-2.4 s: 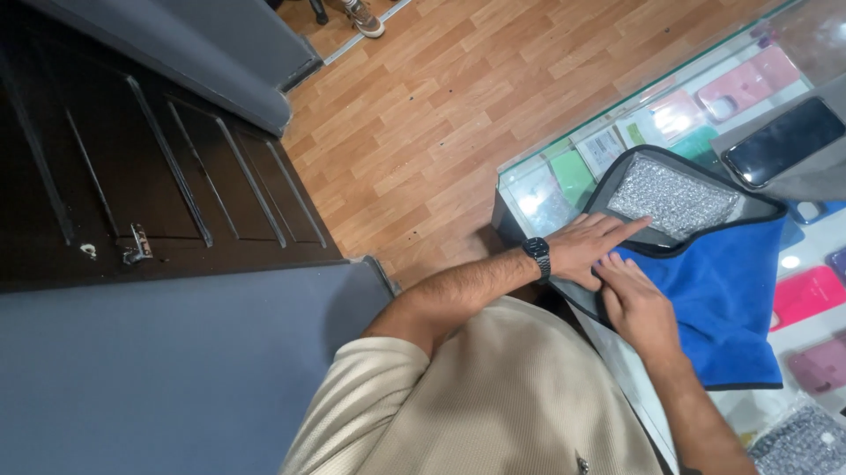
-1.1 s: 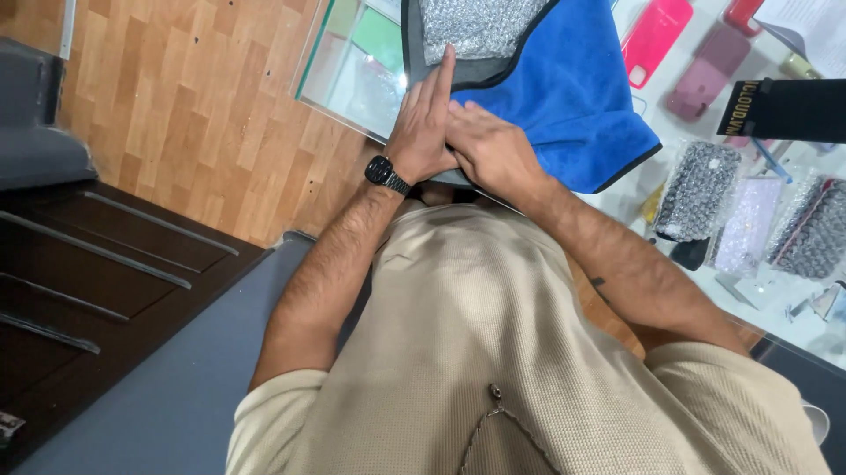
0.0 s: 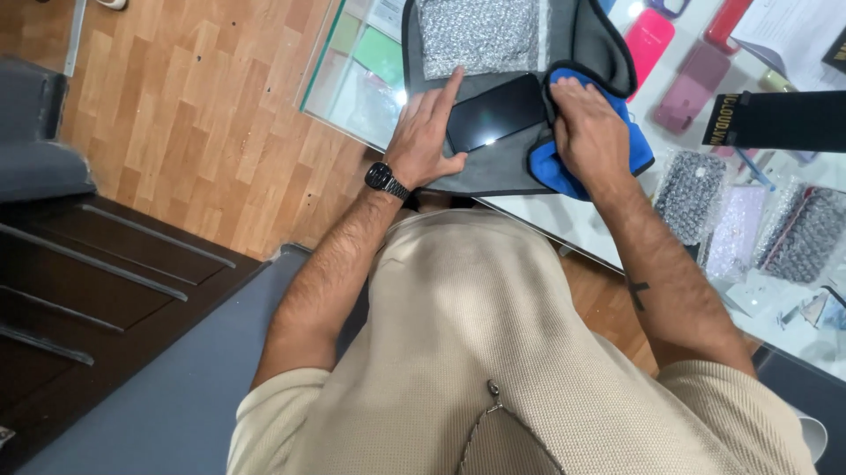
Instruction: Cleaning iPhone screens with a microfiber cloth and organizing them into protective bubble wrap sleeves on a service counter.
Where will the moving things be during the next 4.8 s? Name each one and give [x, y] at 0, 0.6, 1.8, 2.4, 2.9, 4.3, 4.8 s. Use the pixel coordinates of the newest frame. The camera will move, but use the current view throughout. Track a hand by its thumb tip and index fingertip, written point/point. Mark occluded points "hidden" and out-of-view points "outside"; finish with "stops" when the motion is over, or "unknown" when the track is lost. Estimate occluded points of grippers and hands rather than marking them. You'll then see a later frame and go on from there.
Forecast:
grey and blue microfiber cloth: [549, 99] [550, 92] [551, 96] [595, 96] stops
black iPhone: [496, 113] [483, 119] [492, 119] [505, 119] [549, 142] [653, 83] [655, 84]
clear bubble wrap sleeve: [480, 34] [480, 34] [480, 34] [480, 34] [480, 34] outside [535, 7]
left hand: [463, 156]/[457, 70] [456, 160]/[456, 75] [475, 162]/[464, 65] [485, 158]/[474, 73] [523, 159]/[510, 127] [518, 11]/outside [555, 40]/outside
right hand: [566, 116]/[552, 87] [586, 114]/[575, 95] [580, 110]/[578, 97] [626, 133]/[649, 104] [546, 156]/[566, 142] [630, 112]/[640, 72] [635, 112]/[639, 72]

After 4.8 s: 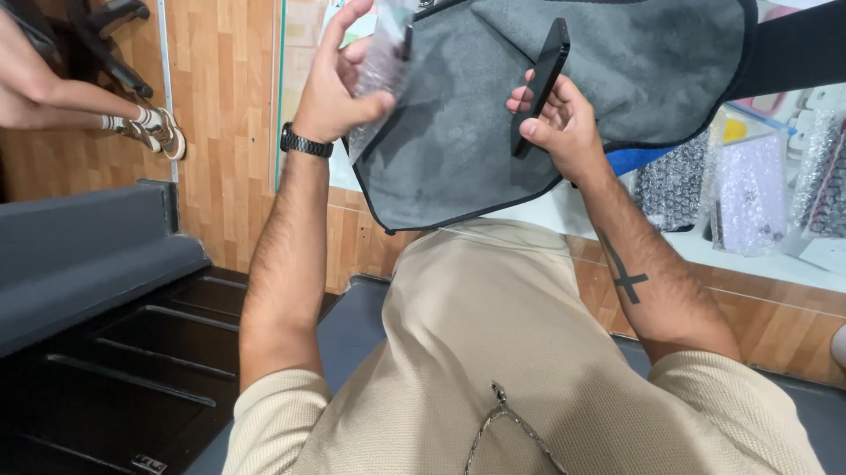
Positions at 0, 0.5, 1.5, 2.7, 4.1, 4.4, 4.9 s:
black iPhone: [541, 87] [537, 87] [515, 116] hidden hidden hidden hidden
clear bubble wrap sleeve: [383, 69] [379, 112] [426, 122] [426, 139] [424, 135] [425, 134] [435, 100]
left hand: [393, 100]/[374, 8] [350, 136]/[407, 58] [420, 155]/[414, 68] [440, 166]/[452, 94] [449, 164]/[448, 87] [455, 166]/[452, 82] [458, 131]/[416, 47]
right hand: [522, 124]/[529, 77] [524, 123]/[525, 79] [519, 163]/[535, 94] [483, 166]/[472, 94] [465, 134]/[477, 97] [474, 128]/[481, 97] [456, 173]/[457, 129]

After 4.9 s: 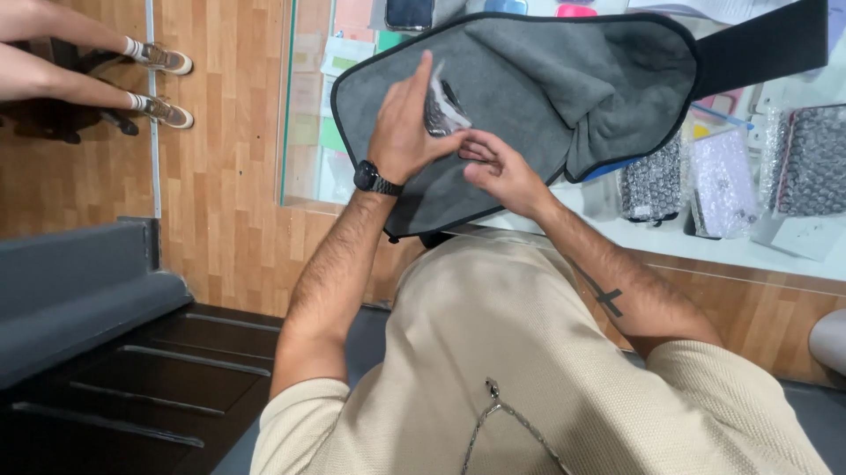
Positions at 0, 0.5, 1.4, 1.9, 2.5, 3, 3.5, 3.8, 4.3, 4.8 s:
clear bubble wrap sleeve: [443, 106] [458, 136] [456, 126] [459, 133] [462, 154] stops
left hand: [465, 133]/[428, 56] [479, 167]/[449, 92] [456, 119]/[448, 112] [445, 86]/[443, 80] [448, 118]/[442, 110] [448, 107]/[442, 110] [447, 113]/[422, 121] [435, 123]/[413, 97] [463, 236]/[465, 232] [566, 259]/[569, 253]
right hand: [469, 167]/[464, 130] [469, 158]/[472, 150] [464, 149]/[466, 125] [470, 123]/[472, 97] [463, 118]/[467, 114] [466, 118]/[481, 97] [488, 141]/[492, 125] [506, 210]/[508, 193] [627, 251]/[631, 239] [637, 199]/[691, 170]

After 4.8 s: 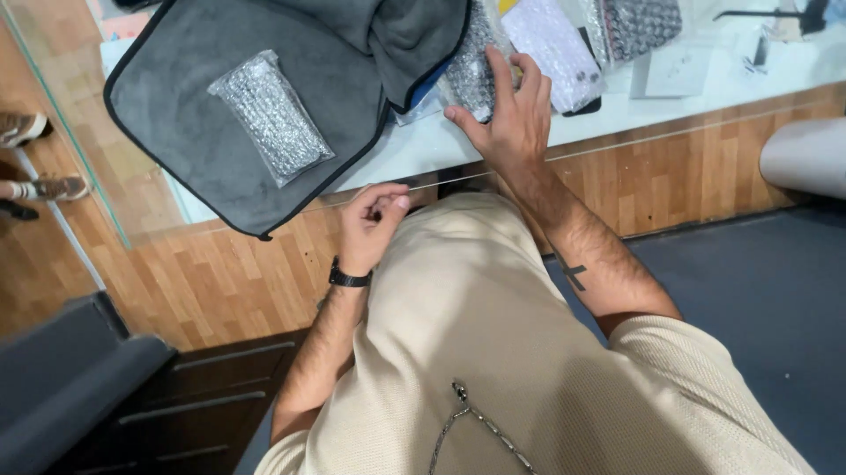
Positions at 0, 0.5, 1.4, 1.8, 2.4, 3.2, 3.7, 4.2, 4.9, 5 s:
bubble-wrapped dark phone: [472, 73] [463, 108] [430, 165] [424, 208] [387, 189] hidden hidden hidden hidden hidden
bubble-wrapped lilac phone: [553, 53] [553, 53] [553, 53] [542, 35] [538, 50] [386, 159] [389, 193] [398, 196] [410, 191] [411, 191]
stack of bubble-wrapped phones: [637, 24] [637, 24] [637, 24] [637, 24] [637, 24] [637, 24] [634, 5] outside outside outside
left hand: [402, 200]/[405, 192] [453, 159]/[449, 149] [445, 166]/[436, 143] [431, 216]/[449, 181] [380, 194]/[395, 173] [372, 167]/[384, 132] [380, 203]/[401, 159] [392, 205]/[407, 154] [404, 197]/[408, 161] [405, 196]/[406, 160]
right hand: [448, 108]/[488, 55] [485, 155]/[491, 101] [482, 214]/[474, 161] [540, 66]/[564, 25] [510, 91]/[536, 47] [361, 217]/[369, 153] [599, 14]/outside [589, 15]/outside [574, 20]/outside [575, 21]/outside

